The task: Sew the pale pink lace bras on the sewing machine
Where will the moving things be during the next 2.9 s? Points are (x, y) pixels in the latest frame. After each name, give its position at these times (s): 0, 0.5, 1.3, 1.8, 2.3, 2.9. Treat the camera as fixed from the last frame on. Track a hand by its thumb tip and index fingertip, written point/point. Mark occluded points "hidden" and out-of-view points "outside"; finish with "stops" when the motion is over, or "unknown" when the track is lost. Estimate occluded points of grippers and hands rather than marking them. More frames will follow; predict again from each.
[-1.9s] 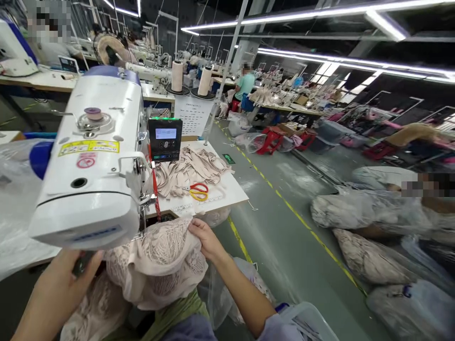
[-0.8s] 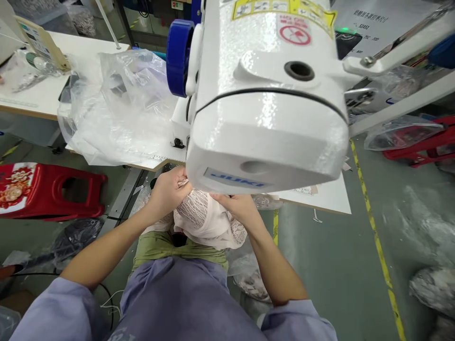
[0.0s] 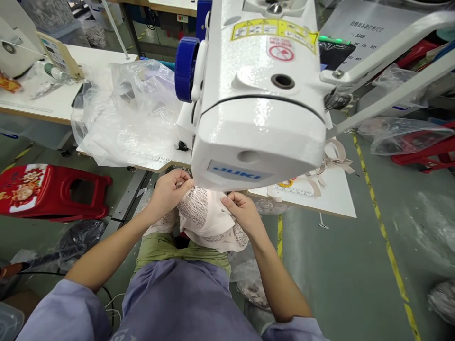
pale pink lace bra: (206, 213) (207, 212) (213, 221) stops
pale pink lace bra: (162, 224) (162, 224) (146, 222) (152, 219) (188, 278) (217, 273)
left hand: (190, 183)/(184, 187) (201, 234)/(187, 195) (162, 220)/(159, 213) (154, 232)/(150, 241) (182, 241)/(181, 244) (220, 253)/(213, 257)
right hand: (222, 197)/(231, 208) (224, 202)/(225, 212) (240, 229)/(249, 214) (206, 238)/(220, 217) (190, 290)/(211, 291) (218, 263)/(216, 239)

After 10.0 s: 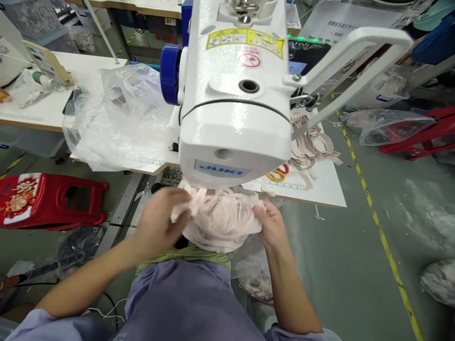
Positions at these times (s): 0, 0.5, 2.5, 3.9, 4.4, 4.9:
pale pink lace bra: (220, 214) (203, 221) (227, 228) hidden hidden hidden
pale pink lace bra: (157, 219) (157, 219) (157, 219) hidden hidden outside
left hand: (188, 211)/(193, 197) (195, 195)/(189, 199) (202, 240)/(209, 225) unknown
right hand: (247, 208)/(242, 207) (209, 201)/(225, 214) (285, 230)/(288, 235) unknown

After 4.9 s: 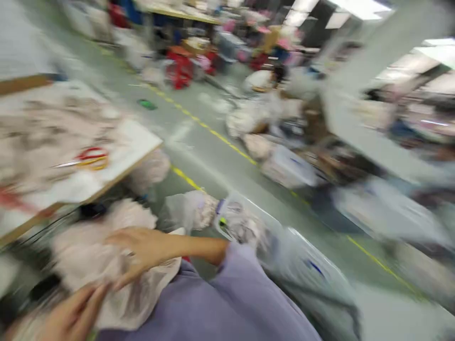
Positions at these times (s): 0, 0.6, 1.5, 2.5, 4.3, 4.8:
pale pink lace bra: (114, 265) outside outside outside outside outside
left hand: (198, 229)/(185, 232) outside outside outside outside outside
right hand: (117, 298)/(102, 261) (1, 307)/(0, 299) unknown

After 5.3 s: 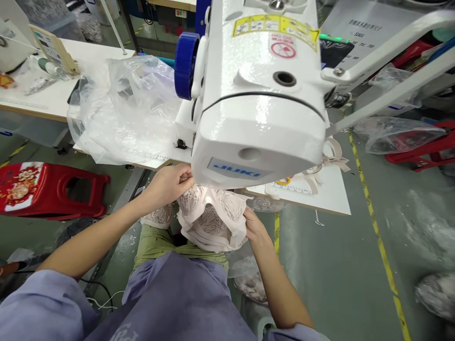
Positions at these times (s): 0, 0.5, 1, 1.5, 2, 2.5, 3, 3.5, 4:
pale pink lace bra: (212, 207) (229, 231) (201, 212) (201, 210) (207, 210) (205, 212) (221, 226) stops
left hand: (190, 180)/(185, 185) (209, 238)/(220, 222) (195, 189)/(192, 192) (190, 181)/(189, 184) (185, 204)/(178, 181) (179, 219)/(184, 201) (178, 220)/(189, 210) (197, 237)/(205, 223) (183, 238)/(190, 228)
right hand: (235, 206)/(233, 203) (242, 231)/(241, 228) (211, 198)/(224, 212) (211, 192)/(215, 183) (222, 194)/(230, 206) (231, 204)/(230, 213) (275, 224)/(273, 232) (288, 203)/(286, 194) unknown

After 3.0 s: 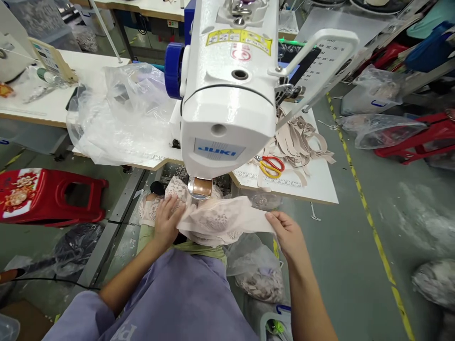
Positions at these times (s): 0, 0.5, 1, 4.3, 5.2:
red thread snips: hidden (229, 173) (229, 173) (226, 212) (220, 215)
left hand: (176, 215)/(186, 204) (195, 231)/(202, 217) (181, 232)/(187, 221) (205, 189)/(205, 189) (195, 174)/(183, 185)
right hand: (266, 212)/(266, 221) (273, 189)/(272, 182) (308, 84)/(305, 77) (221, 212)/(212, 211) (229, 198)/(213, 204)

